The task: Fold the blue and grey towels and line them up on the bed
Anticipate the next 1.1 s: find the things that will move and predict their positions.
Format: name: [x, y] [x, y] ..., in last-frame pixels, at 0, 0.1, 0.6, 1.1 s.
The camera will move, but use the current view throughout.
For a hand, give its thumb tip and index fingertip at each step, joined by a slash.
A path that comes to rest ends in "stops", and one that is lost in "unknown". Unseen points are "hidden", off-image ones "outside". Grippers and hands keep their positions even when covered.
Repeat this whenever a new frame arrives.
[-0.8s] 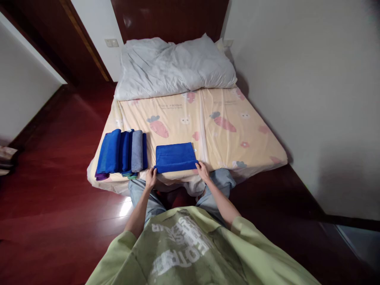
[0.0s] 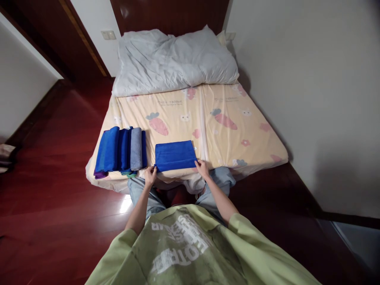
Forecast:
left hand: [156, 167]/[156, 169] [156, 167]/[156, 169] [157, 167]/[156, 168] [161, 174]/[163, 164]

